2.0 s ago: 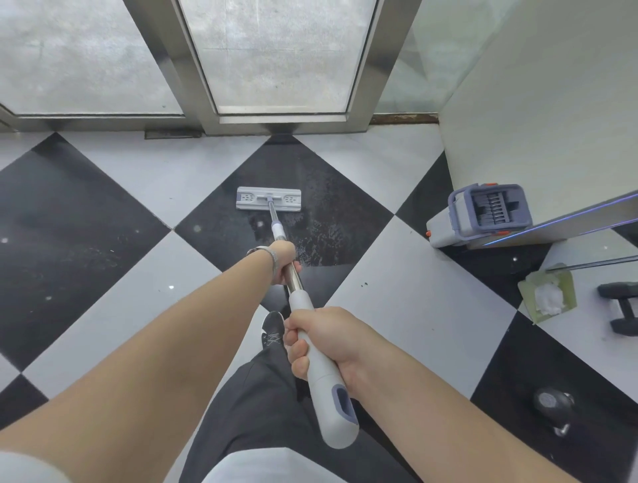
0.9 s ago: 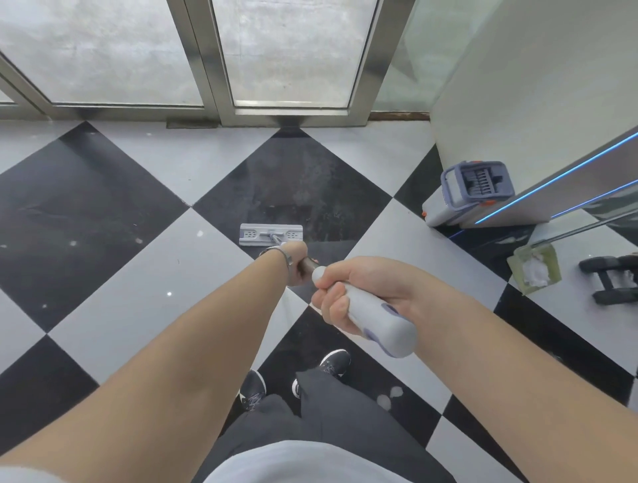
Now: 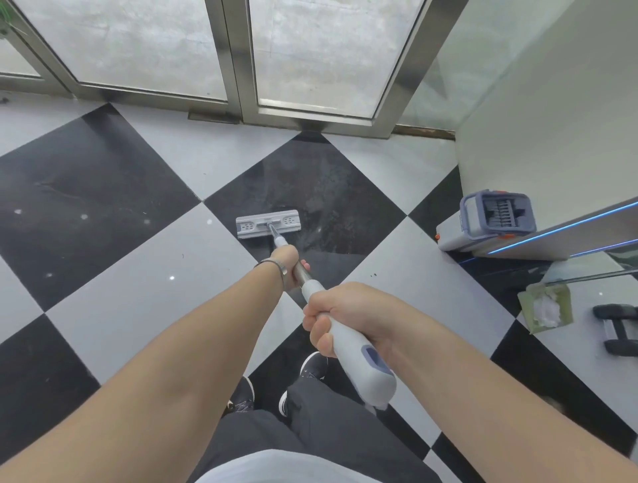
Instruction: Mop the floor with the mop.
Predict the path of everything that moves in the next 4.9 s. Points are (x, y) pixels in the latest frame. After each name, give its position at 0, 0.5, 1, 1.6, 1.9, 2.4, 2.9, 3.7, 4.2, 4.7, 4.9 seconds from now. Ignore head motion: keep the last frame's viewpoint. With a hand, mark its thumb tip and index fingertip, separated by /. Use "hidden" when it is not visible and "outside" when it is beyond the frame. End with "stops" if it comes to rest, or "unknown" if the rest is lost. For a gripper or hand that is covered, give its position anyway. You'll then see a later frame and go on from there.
white flat mop with metal pole: (301, 274) (291, 222) (252, 143) (232, 99) (224, 87) (235, 94) (222, 121) (188, 201) (190, 236) (176, 234) (171, 240)
left hand: (292, 245)/(297, 253) (283, 209)/(292, 217) (255, 145)/(261, 152) (242, 111)/(245, 114) (235, 100)/(238, 102) (245, 107)/(248, 109) (236, 129)/(239, 136) (207, 198)/(208, 203) (206, 226)/(211, 228) (199, 223)/(203, 228) (194, 234)/(197, 238)
right hand: (307, 317)/(306, 308) (295, 244)/(293, 236) (241, 140)/(242, 129) (211, 87)/(214, 78) (201, 73)/(204, 68) (212, 85)/(213, 75) (193, 111)/(197, 99) (153, 216)/(158, 206) (154, 272)/(156, 268) (132, 264)/(137, 249) (118, 269)/(119, 257)

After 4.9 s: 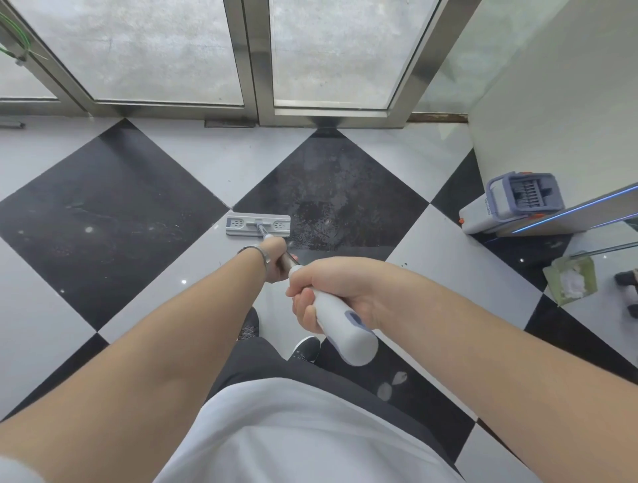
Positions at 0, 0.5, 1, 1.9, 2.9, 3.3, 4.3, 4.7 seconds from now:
white flat mop with metal pole: (287, 262) (299, 275) (305, 259) (195, 154) (160, 93) (153, 111) (172, 246) (114, 258)
left hand: (282, 251)/(287, 254) (293, 262)/(297, 265) (293, 241)/(299, 243) (209, 156)/(213, 159) (182, 102)/(184, 106) (178, 117)/(180, 121) (192, 227)/(196, 236) unknown
right hand: (290, 300)/(290, 289) (313, 312)/(314, 301) (325, 299)/(326, 288) (169, 164)/(168, 153) (122, 90)/(124, 83) (111, 109)/(115, 104) (132, 283)/(136, 271) (120, 285)/(115, 272)

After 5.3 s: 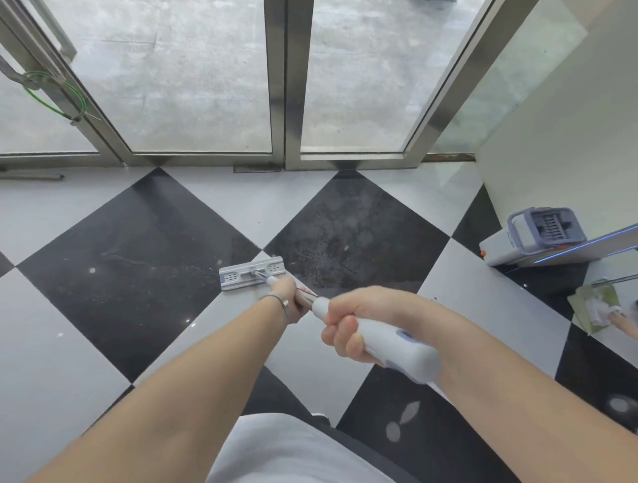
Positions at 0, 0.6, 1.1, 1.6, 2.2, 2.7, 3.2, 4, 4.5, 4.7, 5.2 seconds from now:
white flat mop with metal pole: (305, 298) (264, 250) (226, 207) (198, 182) (186, 173) (167, 205) (131, 257) (106, 315) (101, 316) (122, 324) (106, 294)
left hand: (294, 285)/(299, 287) (260, 244)/(263, 246) (229, 204)/(233, 209) (208, 181)/(210, 185) (198, 171)/(200, 176) (186, 199)/(189, 206) (168, 246)/(164, 255) (150, 310)/(151, 302) (151, 307)/(156, 300) (159, 312)/(162, 308) (139, 273)/(139, 281)
right hand: (328, 329)/(314, 318) (272, 269)/(268, 257) (216, 220)/(216, 215) (179, 189)/(181, 183) (162, 177)/(165, 172) (130, 215)/(134, 209) (75, 269)/(72, 263) (44, 334)/outside (5, 344)/outside (61, 360)/(51, 356) (47, 330)/(46, 316)

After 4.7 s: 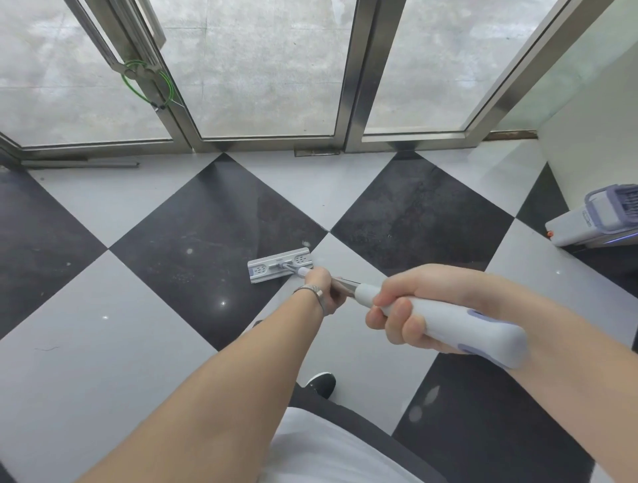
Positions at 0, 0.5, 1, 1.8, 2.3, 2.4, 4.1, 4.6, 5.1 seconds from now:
white flat mop with metal pole: (343, 287) (304, 262) (250, 208) (208, 120) (199, 128) (200, 134) hidden (221, 237) (254, 237)
left hand: (328, 282)/(336, 277) (294, 247)/(299, 254) (253, 200)/(258, 209) (222, 129)/(226, 134) (220, 142)/(219, 143) (221, 148)/(219, 149) unknown
right hand: (376, 308)/(371, 304) (320, 287)/(311, 276) (237, 222)/(239, 211) (184, 108)/(185, 104) (170, 111)/(170, 105) (172, 119)/(172, 112) unknown

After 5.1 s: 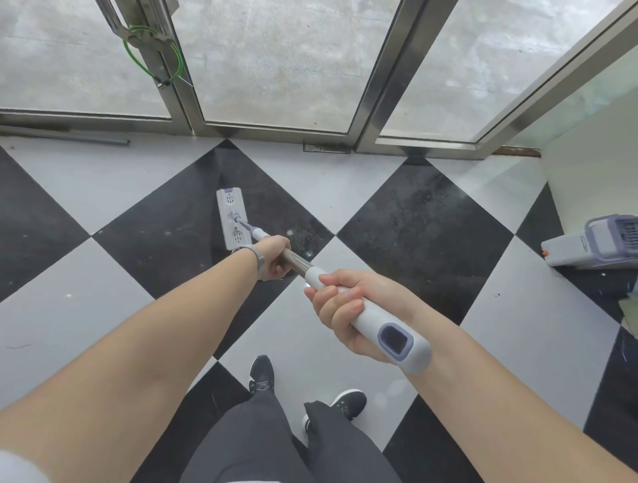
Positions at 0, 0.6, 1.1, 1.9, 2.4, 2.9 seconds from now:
white flat mop with metal pole: (296, 262) (363, 311) (462, 326) (582, 298) outside outside
left hand: (287, 255)/(285, 254) (353, 305)/(353, 306) (451, 321)/(456, 324) (566, 292)/(571, 291) (631, 276)/outside outside

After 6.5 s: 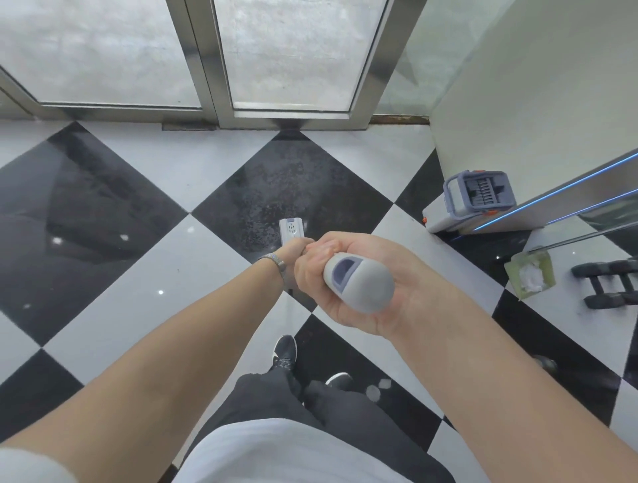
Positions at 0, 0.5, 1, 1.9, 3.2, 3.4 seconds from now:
white flat mop with metal pole: hidden hidden (292, 349) (300, 343) (234, 336) (207, 332)

